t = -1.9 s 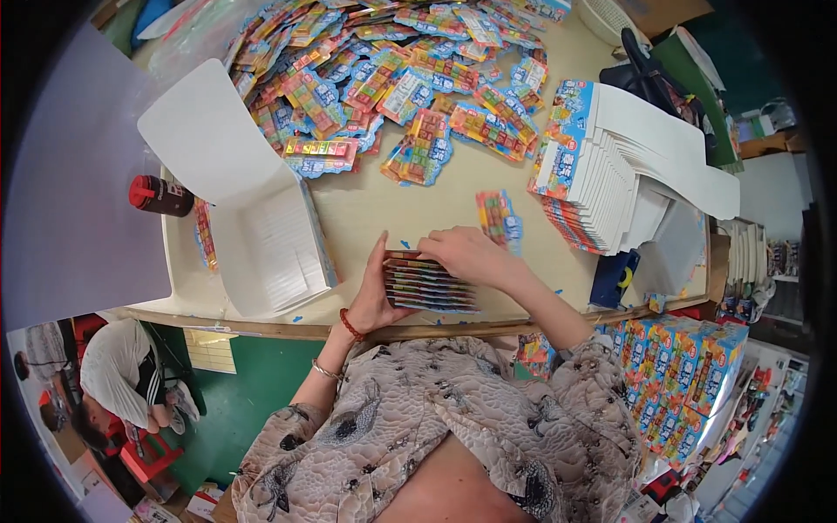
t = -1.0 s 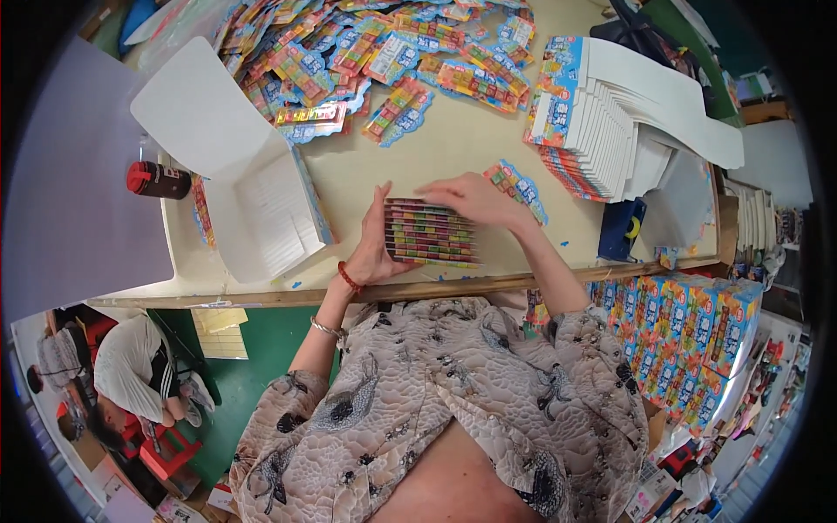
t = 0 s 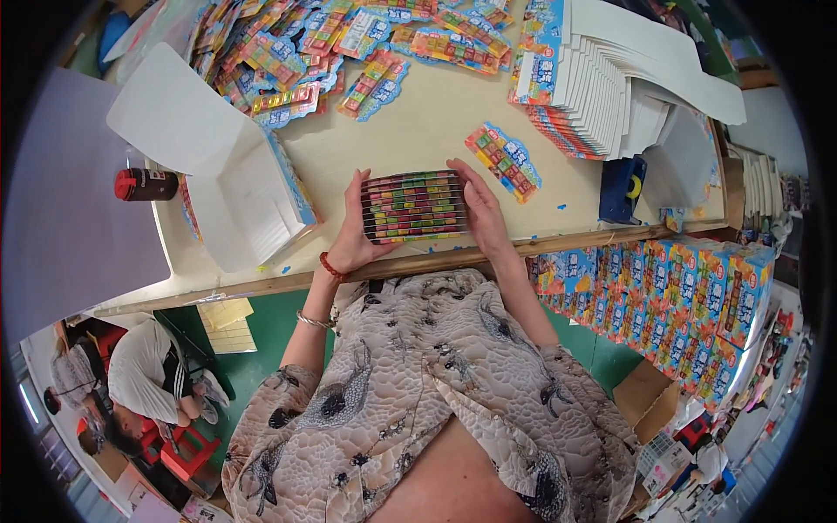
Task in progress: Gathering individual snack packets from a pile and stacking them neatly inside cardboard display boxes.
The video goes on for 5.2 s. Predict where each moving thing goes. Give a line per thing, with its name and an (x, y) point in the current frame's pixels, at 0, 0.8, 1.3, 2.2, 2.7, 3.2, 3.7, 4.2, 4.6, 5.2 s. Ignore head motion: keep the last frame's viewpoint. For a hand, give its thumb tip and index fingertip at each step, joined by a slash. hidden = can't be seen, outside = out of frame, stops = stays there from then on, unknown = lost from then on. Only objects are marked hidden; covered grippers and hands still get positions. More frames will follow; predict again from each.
cardboard display box: (251, 204) (251, 204) (251, 204) (251, 204) (251, 204) (251, 204) (251, 204) (262, 203) (243, 156) (239, 162)
stack of snack packets: (413, 207) (415, 203) (414, 201) (238, 219) (265, 211) (267, 215) (276, 209) (293, 212) (272, 161) (256, 170)
left hand: (403, 243)/(358, 169) (401, 243)/(363, 166) (400, 239)/(361, 165) (249, 252)/(204, 203) (268, 245)/(236, 188) (267, 236)/(249, 190) (276, 244)/(264, 176) (286, 251)/(258, 198) (278, 210)/(242, 149) (364, 54)/(335, 18)
right hand: (469, 184)/(453, 163) (457, 185)/(458, 159) (457, 180)/(458, 158) (290, 222)/(246, 157) (312, 219)/(304, 217) (301, 209)/(296, 214) (302, 221)/(302, 211) (316, 185)/(304, 153) (288, 130)/(282, 106) (390, 11)/outside

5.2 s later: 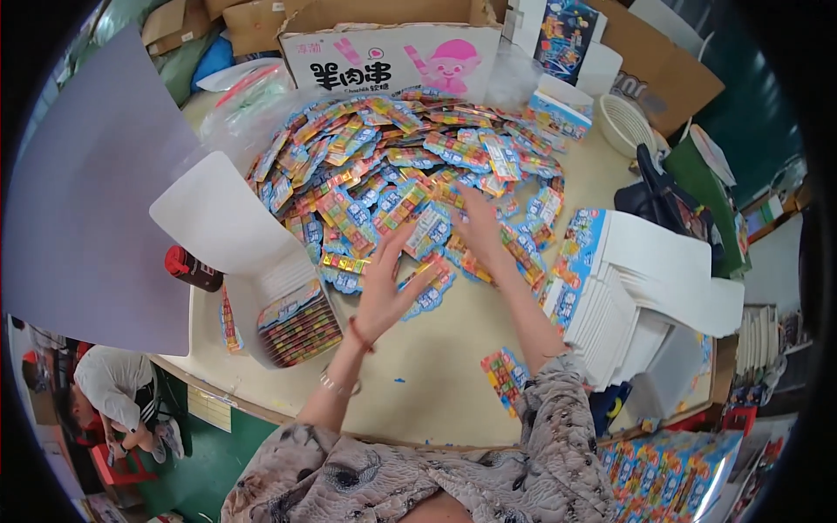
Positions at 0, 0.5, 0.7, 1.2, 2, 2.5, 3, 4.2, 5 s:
stack of snack packets: hidden hidden hidden hidden hidden hidden (435, 332) (406, 392) (404, 396)
colorful snack packet: (429, 285) (429, 285) (429, 285) (429, 285) (429, 285) (429, 285) (429, 285) (429, 285) (452, 358)
left hand: (424, 274)/(411, 230) (423, 334)/(426, 319) (415, 338)/(419, 324) (418, 339)/(422, 325) (412, 197)/(381, 170) (427, 256)/(407, 231) (439, 356)/(424, 334) (383, 402)/(383, 363) (385, 413)/(380, 366)
right hand: (455, 212)/(459, 185) (368, 169)/(332, 153) (373, 169)/(330, 155) (387, 166)/(358, 159) (484, 352)/(462, 319) (456, 285)/(481, 282) (459, 333)/(469, 320) (435, 356)/(443, 340) (459, 364)/(463, 351)

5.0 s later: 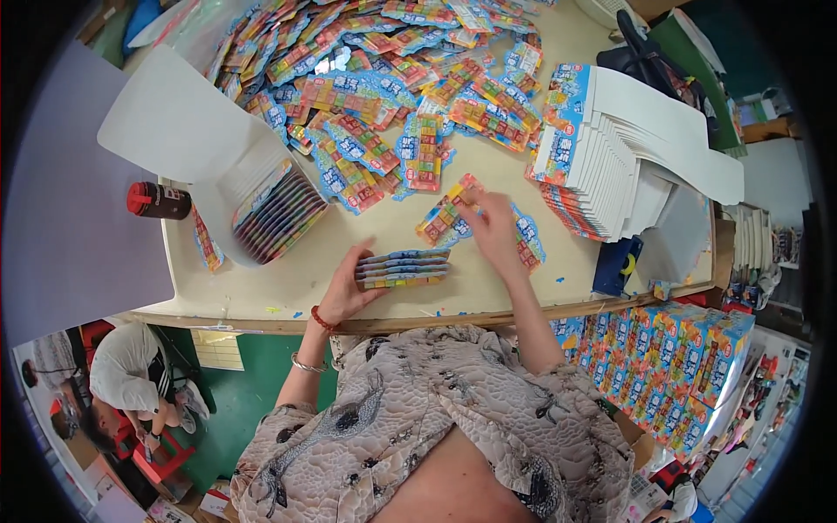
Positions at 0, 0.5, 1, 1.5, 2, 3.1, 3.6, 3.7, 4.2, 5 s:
stack of snack packets: (403, 268) (406, 278) (408, 288) (420, 269) (422, 283) (430, 286) (442, 260) stops
colorful snack packet: (527, 238) (527, 238) (527, 238) (527, 238) (512, 225) hidden hidden hidden hidden hidden
colorful snack packet: (449, 213) (436, 225) (441, 217) (441, 217) (441, 217) (463, 219) hidden hidden hidden hidden
colorful snack packet: (422, 152) (422, 152) (424, 166) stops
colorful snack packet: (490, 124) (490, 124) (490, 124) (490, 124) (490, 124) (490, 124) (490, 124) (490, 124) (471, 129) (484, 139)
left hand: (386, 292)/(371, 240) (388, 295)/(384, 265) (389, 303)/(387, 277) (400, 282)/(393, 246) (398, 300)/(402, 262) (409, 300)/(413, 262) (419, 271)/(426, 230) (418, 277)/(423, 236) (424, 281)/(426, 223) (423, 282)/(421, 227)
right hand: (457, 222)/(459, 208) (427, 202)/(455, 174) (451, 170)/(424, 130) (452, 176)/(443, 156) (511, 243)/(535, 221) (465, 215)/(454, 199) (440, 228)/(447, 218) (449, 196)/(453, 185) (472, 154)/(487, 130) (505, 133)/(516, 108)

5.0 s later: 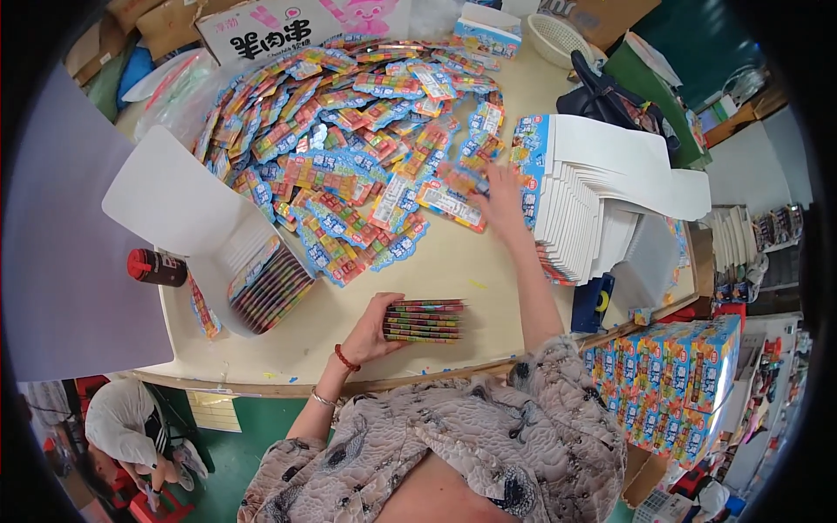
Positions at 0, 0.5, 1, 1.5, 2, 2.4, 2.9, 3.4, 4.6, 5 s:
colorful snack packet: (451, 205) (451, 205) (442, 211) (467, 253) hidden hidden hidden hidden hidden hidden
colorful snack packet: (464, 180) (429, 292) (430, 287) (435, 294) hidden hidden hidden hidden hidden hidden
left hand: (408, 345)/(402, 295) (404, 347)/(393, 285) (405, 339)/(405, 286) (405, 348)/(403, 280) (409, 351)/(371, 272) (408, 354)/(381, 271) (411, 350)/(363, 276) stops
right hand: (474, 197)/(482, 172) (444, 252)/(445, 233) (461, 219)/(456, 197) (489, 257)/(487, 233) (480, 289)/(449, 280) (481, 290)/(455, 273) (468, 312)/(460, 276) (460, 309)/(449, 277) (444, 308)/(445, 285) (448, 306)/(449, 283)

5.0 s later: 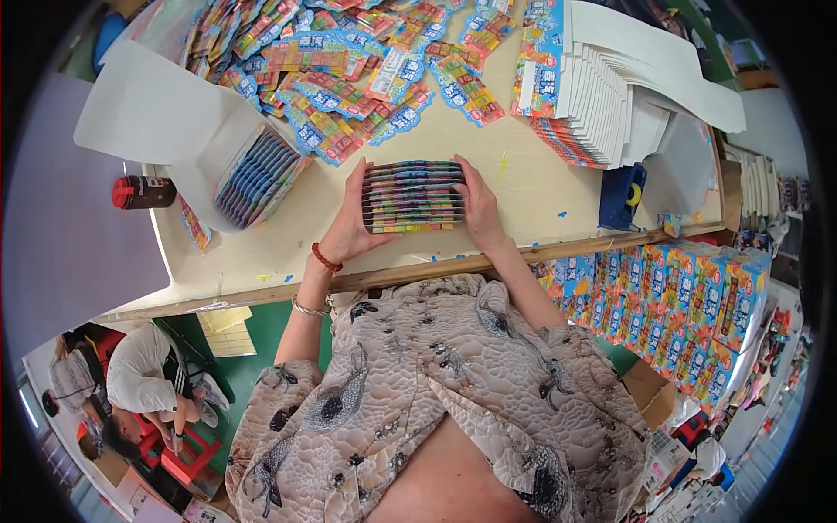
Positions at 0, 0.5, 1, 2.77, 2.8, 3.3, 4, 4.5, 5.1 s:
cardboard display box: (241, 170) (241, 170) (241, 170) (241, 170) (241, 170) (241, 170) (241, 170) (301, 176) (426, 182)
stack of snack packets: (258, 178) (258, 178) (258, 178) (258, 178) (258, 178) (258, 178) (258, 178) (312, 212) (413, 212)
stack of snack packets: (413, 196) (410, 201) (328, 197) (224, 129) (224, 128) (221, 128) (223, 132) (285, 137) (438, 149)
left hand: (400, 238)/(361, 159) (400, 235)/(370, 166) (318, 246)/(273, 191) (231, 162)/(191, 120) (231, 162)/(192, 120) (229, 163)/(189, 120) (239, 156)/(200, 137) (236, 194)/(234, 194) (389, 171)/(367, 126)
right hand: (457, 185)/(457, 158) (443, 235)/(443, 162) (383, 201)/(348, 137) (274, 127)/(269, 130) (274, 127)/(269, 130) (264, 130)/(260, 130) (251, 119)/(241, 105) (360, 136)/(350, 78) (478, 129)/(477, 124)

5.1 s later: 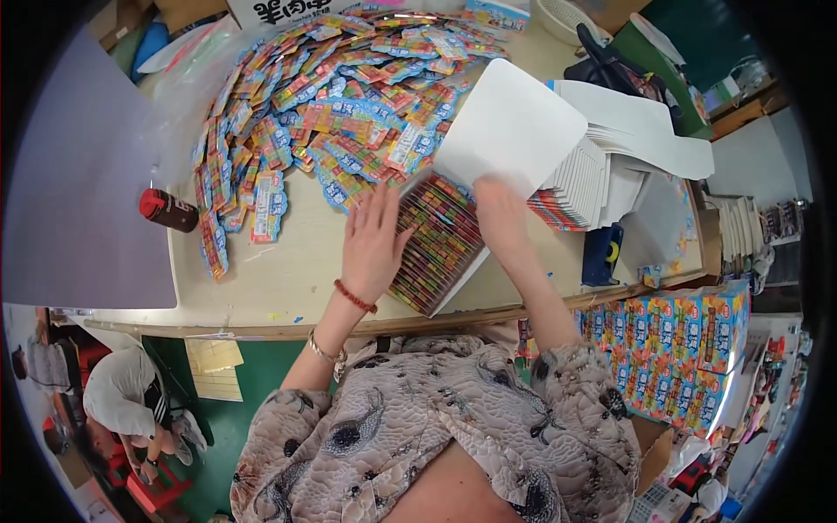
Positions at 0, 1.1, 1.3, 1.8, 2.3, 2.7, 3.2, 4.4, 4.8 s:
cardboard display box: (434, 242) (421, 245) (420, 246) (425, 241) (417, 240) (413, 234) (421, 234) (451, 207) (459, 218)
stack of snack packets: (421, 268) (400, 263) (402, 263) (408, 258) (400, 262) (386, 255) (386, 252) (436, 250) hidden
left hand: (405, 229)/(391, 187) (354, 202)/(364, 215) (381, 218)/(383, 217) (373, 226)/(375, 208) (372, 241)/(364, 206) (415, 306)/(426, 278) (415, 306)/(429, 276) (406, 160)/(419, 154) (412, 252)/(415, 212)
right hand: (481, 197)/(480, 193) (425, 189)/(421, 185) (427, 188)/(429, 181) (429, 181)/(428, 170) (465, 278)/(468, 262) (442, 266)/(448, 247) (443, 246)/(491, 218) (502, 178)/(484, 168) (482, 269)/(494, 221)

